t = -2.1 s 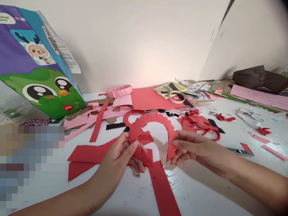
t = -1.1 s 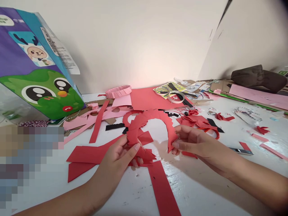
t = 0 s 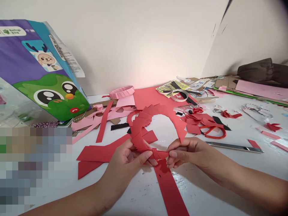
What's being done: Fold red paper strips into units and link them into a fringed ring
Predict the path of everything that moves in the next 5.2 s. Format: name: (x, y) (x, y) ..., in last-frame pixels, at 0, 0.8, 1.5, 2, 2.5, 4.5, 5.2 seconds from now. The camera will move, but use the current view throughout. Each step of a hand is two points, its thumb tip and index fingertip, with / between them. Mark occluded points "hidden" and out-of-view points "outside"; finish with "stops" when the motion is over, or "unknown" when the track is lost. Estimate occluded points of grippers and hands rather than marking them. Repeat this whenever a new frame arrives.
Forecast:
open horseshoe-shaped red fringed chain: (158, 129) (157, 131) (153, 128) (153, 132) (156, 139) (165, 132) (165, 132)
closed red fringed ring: (135, 118) (135, 118) (135, 118) (135, 118) (135, 118) hidden (145, 126)
left hand: (153, 147)/(149, 152) (154, 150)/(148, 152) (153, 145)/(152, 144) (150, 144)/(149, 148) (141, 136)/(142, 153) (133, 136)/(137, 143) (154, 171)/(162, 183)
right hand: (166, 152)/(168, 155) (174, 135)/(174, 140) (161, 154)/(157, 149) (159, 156)/(162, 151) (199, 123)/(185, 133) unknown

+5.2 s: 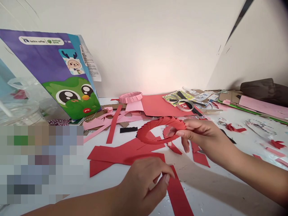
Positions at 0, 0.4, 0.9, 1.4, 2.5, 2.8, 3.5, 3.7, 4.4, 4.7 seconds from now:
closed red fringed ring: (161, 130) (165, 143) (166, 150) (167, 154) (144, 125) stops
wide red paper strip: (179, 193) (179, 193) (179, 193) (179, 193) (179, 193) (179, 193) (189, 202) (191, 193) (180, 173) (174, 163)
left hand: (167, 173)/(174, 186) (167, 177)/(175, 186) (167, 179)/(176, 188) (166, 181)/(176, 189) outside unknown
right hand: (172, 129)/(187, 149) (177, 138)/(179, 154) (182, 142)/(173, 142) (180, 147)/(172, 147) (156, 137)/(151, 132) (184, 208)/(166, 172) outside/(181, 194) (208, 210)/(187, 201) unknown

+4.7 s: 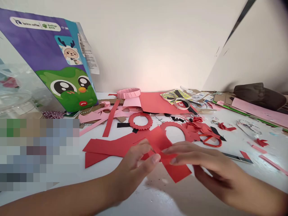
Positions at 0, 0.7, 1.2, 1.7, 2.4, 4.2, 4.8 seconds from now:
wide red paper strip: (168, 154) (166, 149) (173, 166) (173, 181) (174, 175) (178, 172) (179, 176)
metal craft knife: (235, 157) (235, 157) (235, 157) (235, 157) (235, 157) (235, 157) (222, 151)
left hand: (158, 150)/(152, 167) (157, 145)/(147, 162) (160, 159)/(160, 165) (156, 172)/(157, 178) (154, 167)/(156, 178) (162, 176)/(164, 175) (158, 175)/(165, 171)
right hand: (195, 164)/(168, 165) (174, 149)/(174, 157) (178, 158)/(182, 164) (185, 167)/(180, 177) (198, 167)/(182, 177) (202, 199)/(191, 171) (228, 161)/(214, 152)

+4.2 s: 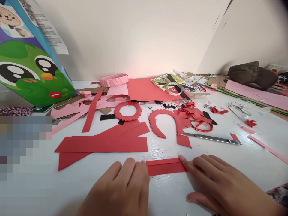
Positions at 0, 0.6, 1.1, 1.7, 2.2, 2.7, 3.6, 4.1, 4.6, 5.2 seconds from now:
metal craft knife: (212, 139) (211, 138) (221, 149) (172, 173) (173, 173) (170, 172) (179, 172) (199, 174) (220, 157) (221, 166)
left hand: (145, 175)/(151, 170) (144, 170)/(153, 164) (133, 167)/(143, 167) (136, 168)/(141, 173) (138, 180)/(145, 176) unknown
right hand: (190, 191)/(179, 161) (217, 148)/(204, 139) (223, 156)/(213, 148) (204, 176)/(171, 167) (202, 184)/(167, 169) (200, 187)/(167, 172) (214, 188)/(177, 171) (236, 198)/(197, 171) (255, 168)/(219, 156) (190, 158)/(179, 167)

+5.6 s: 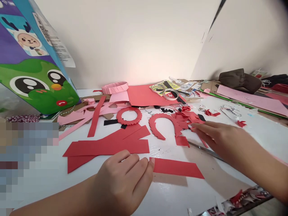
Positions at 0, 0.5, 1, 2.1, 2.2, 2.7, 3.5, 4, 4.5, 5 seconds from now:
wide red paper strip: (175, 167) (152, 156) (151, 155) (154, 162) (154, 162) (155, 163) (155, 167) (154, 169) (153, 174) (163, 181)
left hand: (143, 168)/(150, 168) (156, 161)/(153, 147) (149, 146)/(149, 166) (161, 161)/(150, 172) (160, 161)/(149, 174) (160, 159)/(154, 167) (161, 162)/(155, 172) (161, 160)/(156, 169) (159, 163)/(156, 173) (162, 163)/(157, 175)

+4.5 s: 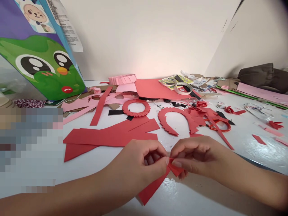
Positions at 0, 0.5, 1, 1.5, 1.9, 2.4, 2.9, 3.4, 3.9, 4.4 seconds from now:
wide red paper strip: (164, 173) (178, 183) (165, 140) (170, 145) (170, 144) (171, 150) (171, 149) (170, 144) (176, 141) (174, 145)
left hand: (171, 159)/(167, 171) (176, 160)/(169, 174) (166, 137)/(158, 144) (165, 141)/(159, 151) (171, 146)/(171, 156) (185, 157)/(185, 175) (183, 159)/(186, 188) (174, 150)/(177, 168) (178, 150)/(172, 162) (170, 144)/(167, 152)
right hand: (168, 170)/(173, 168) (173, 149)/(171, 147) (179, 161)/(171, 161) (177, 155)/(172, 155) (169, 149)/(178, 157) (175, 144)/(185, 151) (173, 144)/(185, 152) (171, 145)/(173, 149) (170, 155)/(172, 160) (170, 154)/(175, 171)

